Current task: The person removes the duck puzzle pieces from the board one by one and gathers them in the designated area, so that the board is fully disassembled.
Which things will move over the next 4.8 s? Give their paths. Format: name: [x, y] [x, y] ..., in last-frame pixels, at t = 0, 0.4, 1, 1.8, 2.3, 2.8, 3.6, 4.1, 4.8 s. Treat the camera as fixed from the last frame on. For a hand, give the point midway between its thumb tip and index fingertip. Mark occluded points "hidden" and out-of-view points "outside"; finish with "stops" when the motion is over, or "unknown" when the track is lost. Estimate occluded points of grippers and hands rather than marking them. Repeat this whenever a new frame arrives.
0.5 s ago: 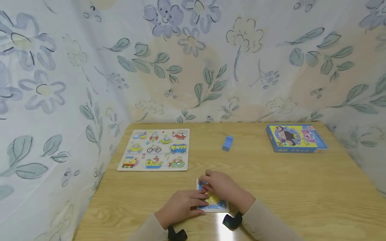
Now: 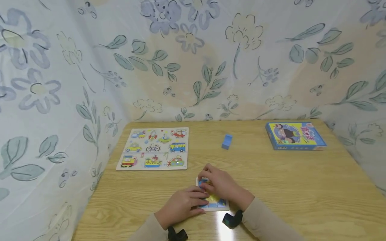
blue corner puzzle piece with orange beak: [203, 182] [206, 182] [248, 167] stops
yellow duck head puzzle piece: [211, 185] [211, 185] [211, 185] hidden hidden [210, 185] [266, 167] stops
right hand: [201, 185] [205, 183] [249, 167] [203, 190] [205, 191] [208, 189] [264, 168] [260, 170] [216, 191]

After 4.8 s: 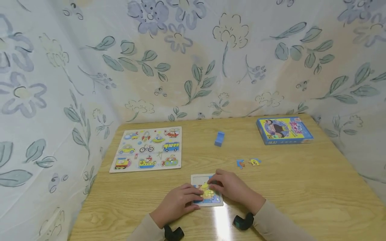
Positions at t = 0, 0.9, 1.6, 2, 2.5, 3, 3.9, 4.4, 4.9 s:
blue-green corner puzzle piece: [213, 181] [268, 160] stops
blue, orange and yellow puzzle piece: [198, 187] [198, 187] [198, 187] [201, 188] [203, 189] [235, 174] [241, 178] stops
yellow duck body puzzle piece: [206, 189] [206, 189] [206, 189] [206, 189] [206, 189] [206, 189] [210, 189] [210, 190] [257, 176]
right hand: [210, 187] [265, 162] [244, 164] [200, 188] [200, 192] [233, 176] [212, 189] [211, 189] [256, 175]

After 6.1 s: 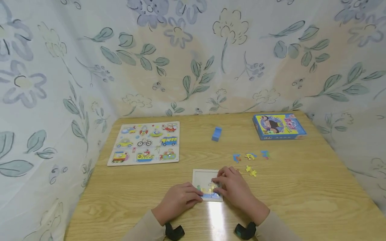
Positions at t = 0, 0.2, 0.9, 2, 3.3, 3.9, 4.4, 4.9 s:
pink and yellow duck tail puzzle piece: [216, 183] [215, 185] [267, 166] hidden [269, 169] stops
blue corner puzzle piece with green leaf: [199, 189] [199, 189] [199, 189] [199, 189] [198, 190] [217, 179] [241, 187] [241, 187]
left hand: [202, 203] [202, 203] [203, 203] [202, 194] [195, 186] stops
right hand: [214, 188] [215, 189] [269, 164] [247, 167] [198, 191] [217, 179] [241, 188] [215, 186]

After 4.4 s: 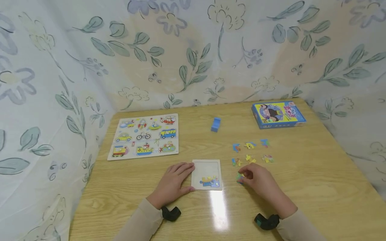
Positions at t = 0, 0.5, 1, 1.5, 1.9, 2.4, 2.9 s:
yellow and blue edge puzzle piece: [206, 181] [206, 181] [207, 181] [240, 165] [258, 176] stops
right hand: [241, 178] [215, 177] [206, 184] [237, 168] [256, 177] [215, 185] unknown

